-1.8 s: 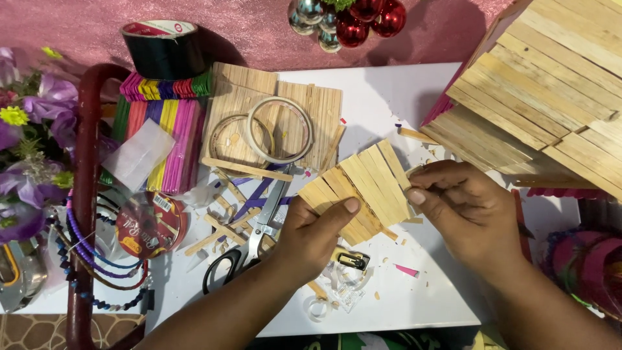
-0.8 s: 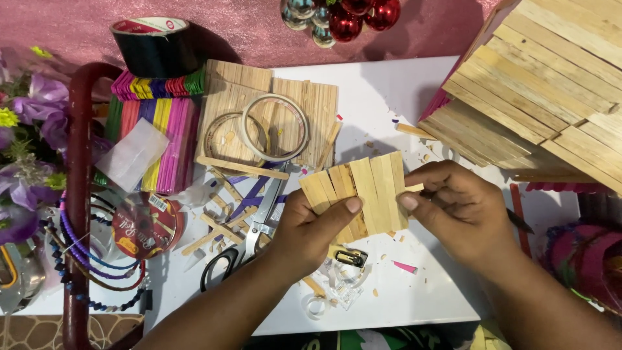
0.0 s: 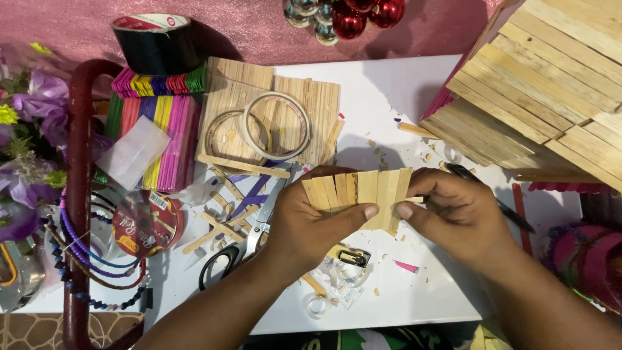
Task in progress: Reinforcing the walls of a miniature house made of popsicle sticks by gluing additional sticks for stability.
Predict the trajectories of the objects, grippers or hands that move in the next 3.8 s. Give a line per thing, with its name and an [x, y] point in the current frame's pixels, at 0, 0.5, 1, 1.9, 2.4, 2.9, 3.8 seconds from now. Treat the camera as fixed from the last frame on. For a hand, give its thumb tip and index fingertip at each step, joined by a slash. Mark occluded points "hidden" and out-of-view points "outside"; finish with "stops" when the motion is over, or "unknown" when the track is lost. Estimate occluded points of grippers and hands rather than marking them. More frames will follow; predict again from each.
small popsicle stick panel: [360, 198] [362, 199] [375, 195] [333, 169] [320, 160] [325, 163] [362, 187]
pale popsicle stick: [413, 218] [413, 218] [413, 218] [413, 218] [381, 211] [447, 166] [413, 179]
left hand: [371, 209]/[362, 184] [373, 210]/[359, 184] [370, 209]/[360, 168] [340, 190]/[327, 166] [330, 176]/[323, 154] [332, 178]/[324, 149] [364, 203]/[374, 176]
right hand: [400, 210]/[400, 202] [397, 213]/[396, 201] [403, 209]/[402, 200] [417, 196]/[401, 186] [386, 214]/[394, 210] [450, 174]/[464, 166] [422, 201]/[424, 165]

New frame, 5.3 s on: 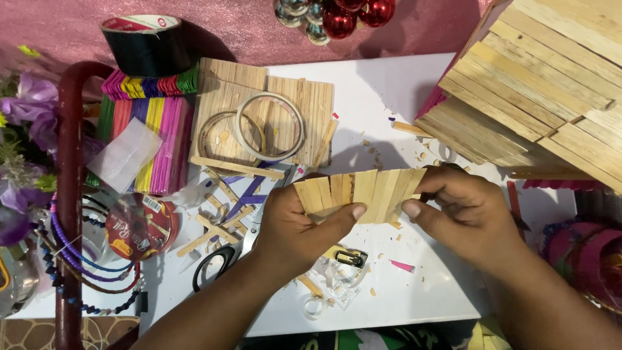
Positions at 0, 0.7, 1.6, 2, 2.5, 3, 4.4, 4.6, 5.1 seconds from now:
small popsicle stick panel: [360, 194] [367, 199] [367, 199] [369, 199] [366, 198] [373, 190] [357, 214] stops
pale popsicle stick: [410, 192] [416, 198] [418, 197] [419, 196] [413, 196] [420, 180] [391, 204] stops
left hand: [360, 210]/[364, 187] [364, 211]/[366, 188] [365, 210]/[368, 184] [364, 210]/[367, 184] [363, 208]/[371, 186] [325, 186]/[316, 191] [350, 200]/[344, 195] [355, 204]/[349, 190] [359, 209]/[356, 197]
right hand: [408, 208]/[405, 193] [411, 213]/[419, 208] [409, 215]/[413, 201] [408, 211]/[411, 204] [407, 209]/[412, 203] [419, 192]/[422, 183] [391, 218]/[395, 216] stops

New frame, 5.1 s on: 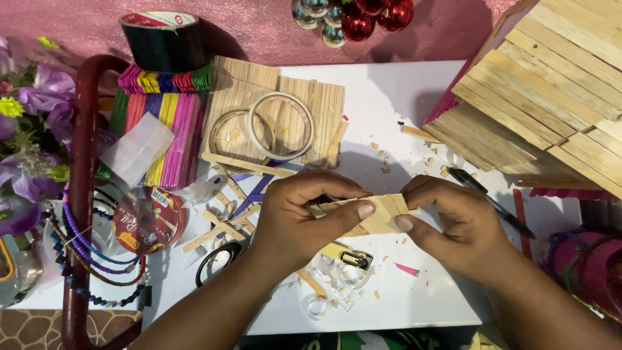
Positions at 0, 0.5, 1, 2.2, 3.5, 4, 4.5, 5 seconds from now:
small popsicle stick panel: [367, 216] [343, 188] [353, 203] [358, 207] [362, 220] [359, 219] stops
pale popsicle stick: [400, 209] [378, 168] [392, 189] [394, 194] hidden hidden hidden hidden
darker tan popsicle stick: hidden hidden [434, 161] [402, 191] [391, 201] [390, 201] [387, 198] [386, 197]
left hand: [371, 209]/[368, 198] [317, 171]/[315, 158] [333, 181]/[333, 165] [345, 188]/[348, 175] [369, 204]/[373, 181] [362, 201]/[368, 183] [361, 199]/[363, 181] [358, 199]/[363, 179]
right hand: [400, 220]/[401, 215] [384, 220]/[383, 195] [438, 195]/[449, 170] [418, 211]/[419, 199] [406, 220]/[403, 204] [407, 220]/[401, 203] [408, 223]/[409, 194] [407, 219]/[399, 198]

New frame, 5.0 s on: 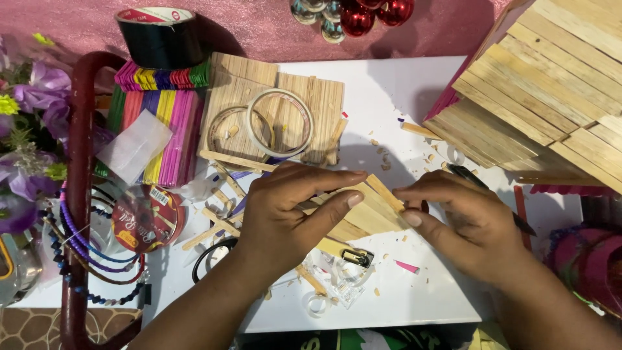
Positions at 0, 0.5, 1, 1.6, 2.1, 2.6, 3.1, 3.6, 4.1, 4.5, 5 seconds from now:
small popsicle stick panel: [356, 214] [356, 214] [358, 215] [360, 215] [360, 224] [375, 222] [387, 230] [403, 177] [393, 194] [391, 202] [387, 202]
darker tan popsicle stick: [386, 194] [388, 196] [390, 198] [388, 206] [389, 218] [414, 202] [440, 186] [465, 170] [451, 191] [449, 196] [446, 202]
left hand: [357, 197]/[362, 176] [357, 196]/[361, 178] [359, 199]/[365, 184] [371, 213]/[372, 197] [376, 224]/[369, 218] [380, 226]/[371, 219] [385, 246]/[387, 222] [363, 197]/[355, 207] [369, 206]/[373, 187] [377, 216]/[380, 196] [374, 219]/[377, 202]
right hand: [407, 217]/[398, 196] [411, 215]/[401, 196] [410, 216]/[406, 198] [408, 216]/[407, 201] [407, 223]/[406, 205] [406, 235]/[411, 200] [406, 234]/[398, 223] [452, 189]/[451, 187] [426, 202]/[418, 180] [412, 212]/[406, 198] [409, 222]/[403, 202]

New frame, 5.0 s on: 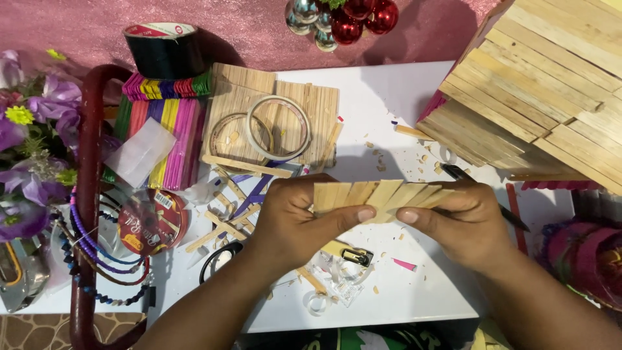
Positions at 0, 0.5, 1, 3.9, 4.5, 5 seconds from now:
small popsicle stick panel: [381, 199] [375, 200] [335, 193] outside outside outside
darker tan popsicle stick: [436, 197] [436, 199] [410, 201] hidden hidden hidden
miniature popsicle stick house: [529, 93] [529, 93] [529, 93] [420, 91] [440, 104] [449, 117]
left hand: [368, 214]/[370, 198] [355, 210]/[355, 193] [315, 204]/[309, 185] outside/[292, 232] outside/[315, 298] outside
right hand: [403, 218]/[397, 199] [414, 214]/[399, 207] [520, 190]/[489, 176] outside outside outside

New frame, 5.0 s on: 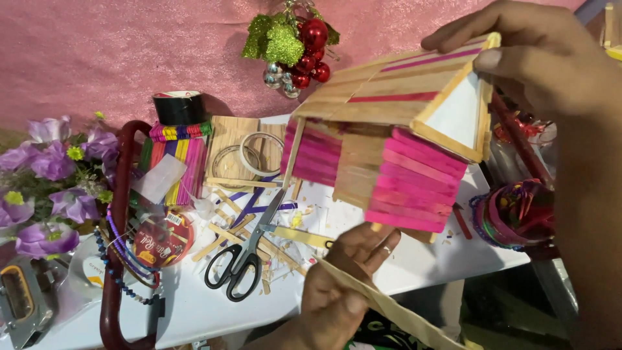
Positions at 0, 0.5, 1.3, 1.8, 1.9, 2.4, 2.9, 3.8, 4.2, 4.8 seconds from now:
small popsicle stick panel: [394, 306] [428, 284] [380, 235] [385, 247] [379, 241] [390, 233] [386, 218] stops
miniature popsicle stick house: [389, 136] [381, 145] [378, 164] [377, 171] [380, 174] [372, 170] stops
left hand: [360, 296]/[374, 268] [390, 281]/[402, 249] [354, 220]/[355, 211] [351, 224]/[362, 225] [353, 230]/[358, 210] [364, 231]/[374, 195] [367, 222]/[364, 187] [374, 220]/[364, 180] [379, 227]/[373, 181] [378, 224]/[371, 193]
right hand: [478, 52]/[450, 47] [470, 88]/[460, 77] [435, 91]/[434, 86] [420, 109]/[415, 110] [418, 117]/[411, 118] [413, 131]/[398, 129] [399, 136]/[388, 131] [394, 150]/[385, 139] [394, 151]/[385, 137] [391, 148]/[380, 134]

